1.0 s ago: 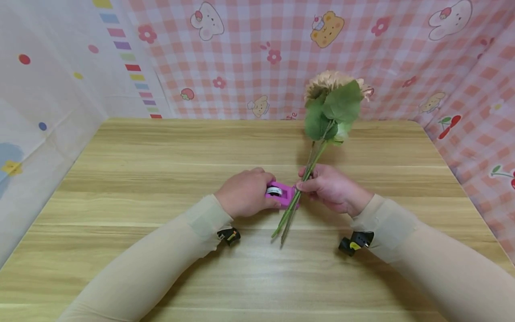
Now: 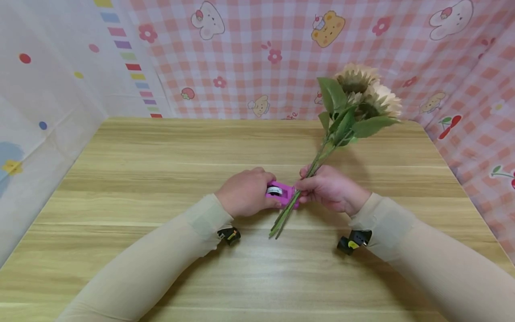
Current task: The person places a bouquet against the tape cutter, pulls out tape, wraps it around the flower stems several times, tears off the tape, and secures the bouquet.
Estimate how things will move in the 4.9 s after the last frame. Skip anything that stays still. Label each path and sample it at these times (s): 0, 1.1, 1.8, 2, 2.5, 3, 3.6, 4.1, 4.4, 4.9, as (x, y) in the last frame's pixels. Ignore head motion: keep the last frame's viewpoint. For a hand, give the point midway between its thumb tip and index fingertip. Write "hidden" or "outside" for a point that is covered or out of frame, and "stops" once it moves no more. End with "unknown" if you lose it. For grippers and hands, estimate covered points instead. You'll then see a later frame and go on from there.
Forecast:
bouquet of artificial flowers: (335, 135) (335, 139) (335, 140) (336, 139) (340, 140) (344, 141) stops

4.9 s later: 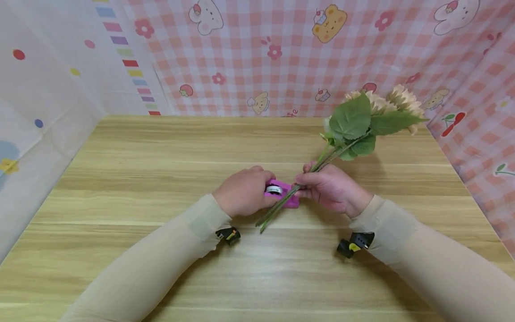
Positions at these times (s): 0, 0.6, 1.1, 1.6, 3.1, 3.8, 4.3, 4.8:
bouquet of artificial flowers: (345, 140) (342, 139) (340, 139) (340, 145) (334, 149) stops

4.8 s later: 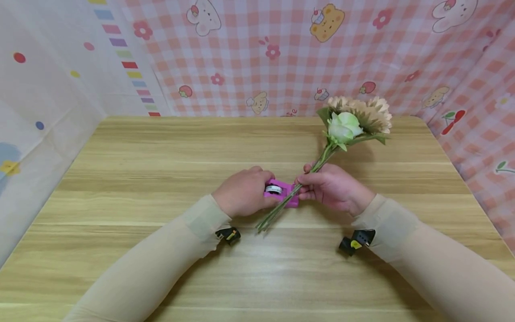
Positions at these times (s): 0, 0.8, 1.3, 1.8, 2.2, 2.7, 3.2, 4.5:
bouquet of artificial flowers: (332, 146) (331, 146) (332, 146) (335, 145) (339, 145) (344, 145) (345, 144) (356, 145)

